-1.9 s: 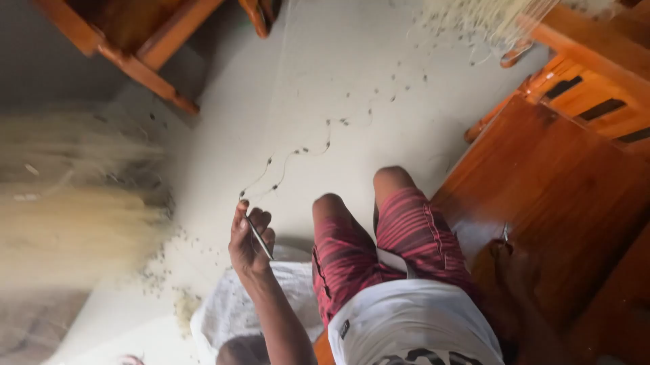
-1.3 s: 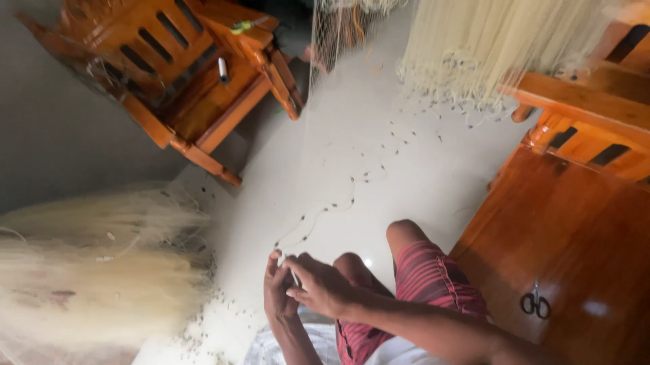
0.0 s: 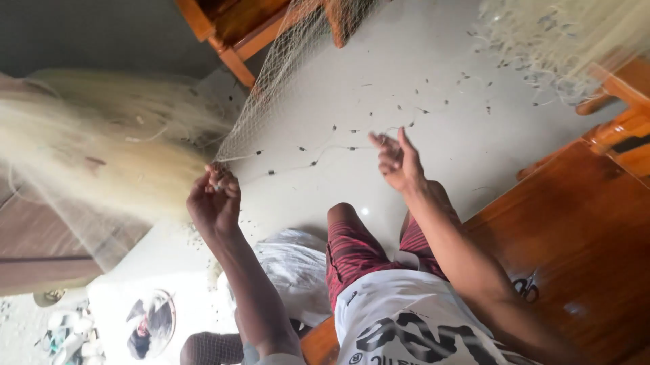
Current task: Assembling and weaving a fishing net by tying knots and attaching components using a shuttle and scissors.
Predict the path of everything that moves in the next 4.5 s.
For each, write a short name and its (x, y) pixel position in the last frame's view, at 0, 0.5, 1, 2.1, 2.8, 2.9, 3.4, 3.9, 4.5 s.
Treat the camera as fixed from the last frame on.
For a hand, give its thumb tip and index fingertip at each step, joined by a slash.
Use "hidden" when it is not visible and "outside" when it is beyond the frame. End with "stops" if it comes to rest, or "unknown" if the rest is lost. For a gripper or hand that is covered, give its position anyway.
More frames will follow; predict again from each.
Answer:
thin dark netting shuttle: (394, 152) (484, 155) (524, 227) (628, 255) outside outside (609, 215) (504, 197) hidden
nylon fishing net with weighted line: (269, 142) (274, 123) (335, 126) (442, 158) (475, 102) (462, 96) (388, 103) (361, 89) (359, 81)
left hand: (206, 176)/(205, 169) (169, 151)/(163, 142) (217, 119)/(215, 112) (307, 135)/(325, 147) (290, 104)/(293, 110) (283, 103)/(284, 101) (251, 108)/(253, 106) (245, 101)/(246, 99) (259, 96)/(260, 94)
right hand: (402, 126)/(381, 136) (499, 137)/(495, 131) (544, 219)/(547, 225) outside outside outside (627, 207)/(631, 210) (503, 182)/(506, 175) (436, 156)/(444, 153)

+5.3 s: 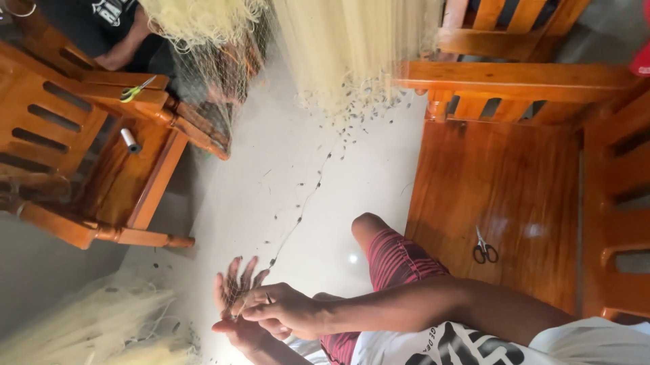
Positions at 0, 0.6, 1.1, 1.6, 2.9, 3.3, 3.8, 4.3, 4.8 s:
nylon fishing net with weighted line: (279, 223) (234, 273) (233, 281) (279, 238) (270, 242) (241, 241) (217, 255) (254, 251) (303, 237)
left hand: (216, 327)/(222, 278) outside/(139, 345) outside/(148, 345) (196, 296)/(202, 279) (225, 333)/(237, 286) (185, 361)/(170, 334) outside (156, 352)/(152, 337) (216, 291)/(219, 281)
right hand: (248, 313)/(238, 311) (327, 182)/(317, 190) (354, 156)/(351, 157) (420, 217)/(415, 214) (251, 331)/(242, 324) (303, 272)/(293, 265) (337, 146)/(320, 154) (407, 179)/(401, 174) (419, 214)/(412, 213)

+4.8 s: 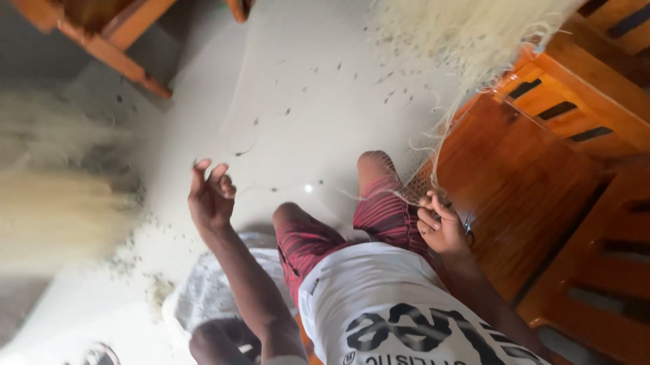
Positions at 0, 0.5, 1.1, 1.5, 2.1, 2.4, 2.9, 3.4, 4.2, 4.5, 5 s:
thin dark netting shuttle: hidden (481, 198) (470, 186) (472, 177) (451, 173) (420, 164) (369, 140) (311, 113) hidden hidden (303, 210)
nylon fishing net with weighted line: (315, 162) (326, 149) (318, 146) (321, 143) (319, 147) (290, 146) (223, 160) (222, 152) (221, 166) (235, 174) (254, 180)
left hand: (192, 172)/(202, 163) (200, 167)/(213, 163) (198, 179)/(210, 169) (198, 176)/(211, 164) (191, 172)/(201, 160) (173, 190)/(182, 176) (122, 228)/(127, 209) (114, 221)/(120, 203) (129, 215)/(132, 203) (142, 226)/(147, 211) (159, 216)/(163, 196)
right hand: (437, 197)/(432, 193) (503, 175)/(495, 171) (493, 157)/(487, 155) (491, 150)/(485, 149) (467, 147)/(459, 143) (425, 139)/(417, 131) (338, 130)/(338, 119) (300, 116)/(299, 112) (394, 170)/(405, 156) (289, 212)/(286, 201) (289, 208)/(290, 204)

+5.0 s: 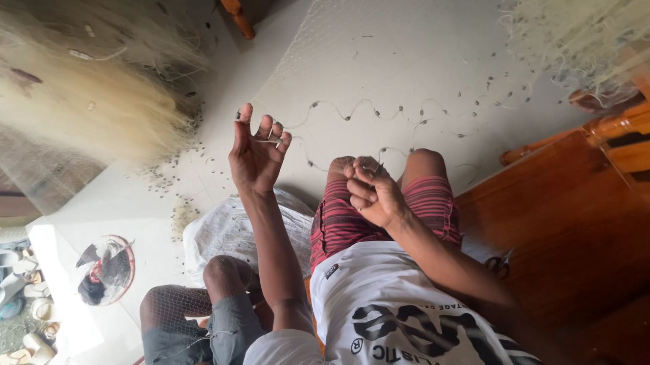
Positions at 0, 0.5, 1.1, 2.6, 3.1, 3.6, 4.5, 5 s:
black-handled scissors: (501, 264) (501, 264) (501, 264) (501, 264) (497, 270) (493, 266) (341, 185) (354, 144)
thin dark netting shuttle: (368, 175) (396, 183) (429, 176) hidden (415, 177) stops
nylon fishing net with weighted line: (335, 127) (402, 129) (439, 135) (376, 130) (371, 125) (374, 128) (361, 132) (361, 141)
left hand: (234, 124)/(246, 106) (340, 126)/(353, 132) (355, 119)/(387, 94) (307, 136)/(320, 131) (316, 141)/(334, 141) (313, 143)/(332, 145) (301, 146)/(319, 147) (302, 148)/(322, 149)
right hand: (357, 167)/(358, 164) (391, 177)/(390, 175) (415, 168)/(413, 160) (481, 240)/(483, 233) (492, 274)/(501, 277) (490, 269)/(496, 279) (354, 223)/(355, 190) (373, 173)/(379, 159)

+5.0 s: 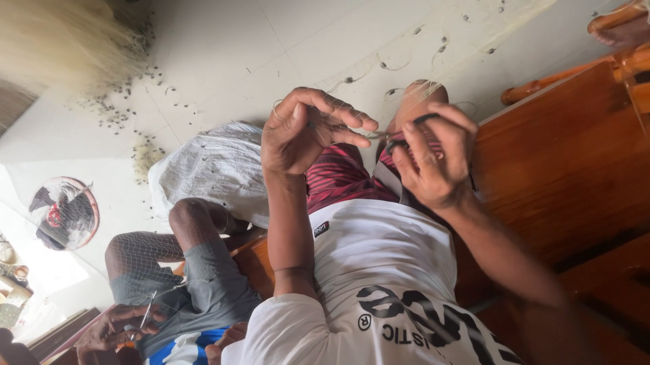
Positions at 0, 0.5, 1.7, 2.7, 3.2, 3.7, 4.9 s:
black-handled scissors: (401, 135) (399, 122) (417, 113) (457, 136) (445, 91) (444, 88) (455, 95)
left hand: (299, 106)/(327, 108) (306, 106)/(333, 107) (306, 106)/(331, 109) (304, 108)/(326, 110) (312, 113)/(338, 116) (314, 119)/(338, 120) (313, 120)/(334, 128)
right hand: (394, 139)/(403, 120) (397, 130)/(401, 106) (406, 125)/(403, 110) (446, 152)/(449, 134) (468, 106)/(447, 95) (469, 100)/(439, 96) (465, 98)/(438, 100)

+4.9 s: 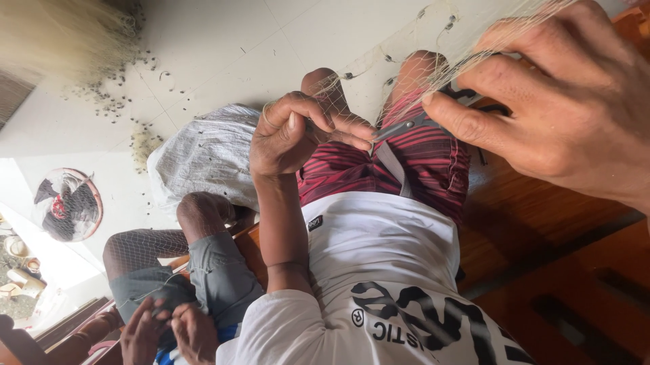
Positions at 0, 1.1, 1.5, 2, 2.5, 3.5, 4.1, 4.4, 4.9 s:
black-handled scissors: (427, 119) (417, 126) (426, 123) (440, 133) (416, 189) (390, 164) (388, 169) (411, 192) (411, 192)
nylon fishing net with weighted line: (381, 96) (379, 97) (379, 93) (383, 88) (378, 81) (390, 82) (396, 80) (394, 79) (400, 84)
left hand: (296, 119)/(320, 126) (294, 120)/(317, 127) (289, 124)/(318, 127) (302, 114)/(325, 122) (290, 113)/(317, 125) (310, 125)/(338, 137) (312, 127)/(339, 138) (304, 119)/(324, 126) (310, 118)/(329, 121)
right hand: (463, 88)/(432, 91) (457, 90)/(430, 102) (457, 99)/(430, 101) (449, 141)/(447, 120) (432, 216)/(399, 185) (413, 176)/(367, 160) (403, 180)/(367, 159) (432, 217)/(392, 192) (408, 208)/(415, 172)

